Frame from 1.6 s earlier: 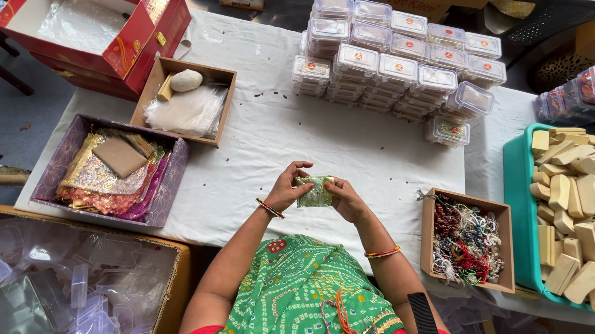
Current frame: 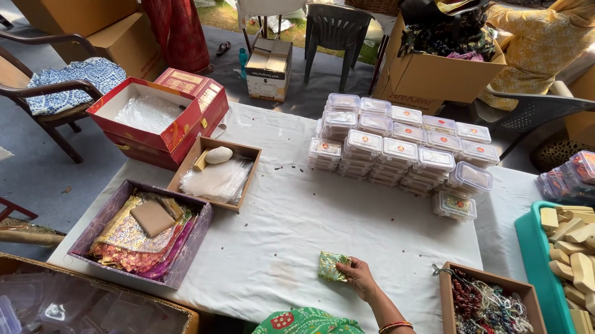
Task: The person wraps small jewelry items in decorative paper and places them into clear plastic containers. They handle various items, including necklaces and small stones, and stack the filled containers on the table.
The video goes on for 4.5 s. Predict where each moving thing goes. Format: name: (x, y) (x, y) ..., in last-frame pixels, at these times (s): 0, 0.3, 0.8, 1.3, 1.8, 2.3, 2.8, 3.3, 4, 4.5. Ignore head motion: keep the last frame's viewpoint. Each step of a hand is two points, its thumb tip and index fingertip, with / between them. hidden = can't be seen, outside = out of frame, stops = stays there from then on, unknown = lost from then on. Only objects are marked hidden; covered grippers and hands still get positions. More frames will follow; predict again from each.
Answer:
green and gold wrapped packet: (332, 266) (332, 267) (351, 253) (345, 253) (311, 252) (310, 258) (307, 258) (310, 259) stops
clear plastic container with lid: hidden (51, 287) (310, 257) (308, 248) (307, 254) (307, 253) (307, 253) (309, 255) (315, 257) (314, 262)
right hand: (338, 262)/(337, 260) (337, 263)/(336, 260) (356, 252)/(356, 250) (350, 257)/(351, 254) (320, 254)/(317, 248) (314, 253)/(317, 247) (315, 262)/(311, 258) (322, 263)/(317, 258) (329, 264)/(340, 233) (328, 281)/(323, 251)

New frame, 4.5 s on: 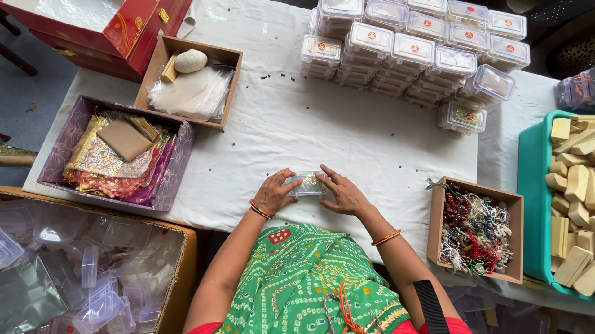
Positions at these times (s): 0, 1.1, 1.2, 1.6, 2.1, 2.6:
green and gold wrapped packet: (307, 185) (422, 139) (455, 129) (465, 113) (470, 107) (464, 107)
clear plastic container with lid: (307, 185) (422, 137) (456, 127) (465, 113) (472, 106) (469, 106)
right hand: (321, 202)/(316, 173) (419, 148)/(427, 138) (450, 137)/(458, 129) (471, 122)/(472, 116) (480, 130)/(485, 115) (448, 123)/(476, 92)

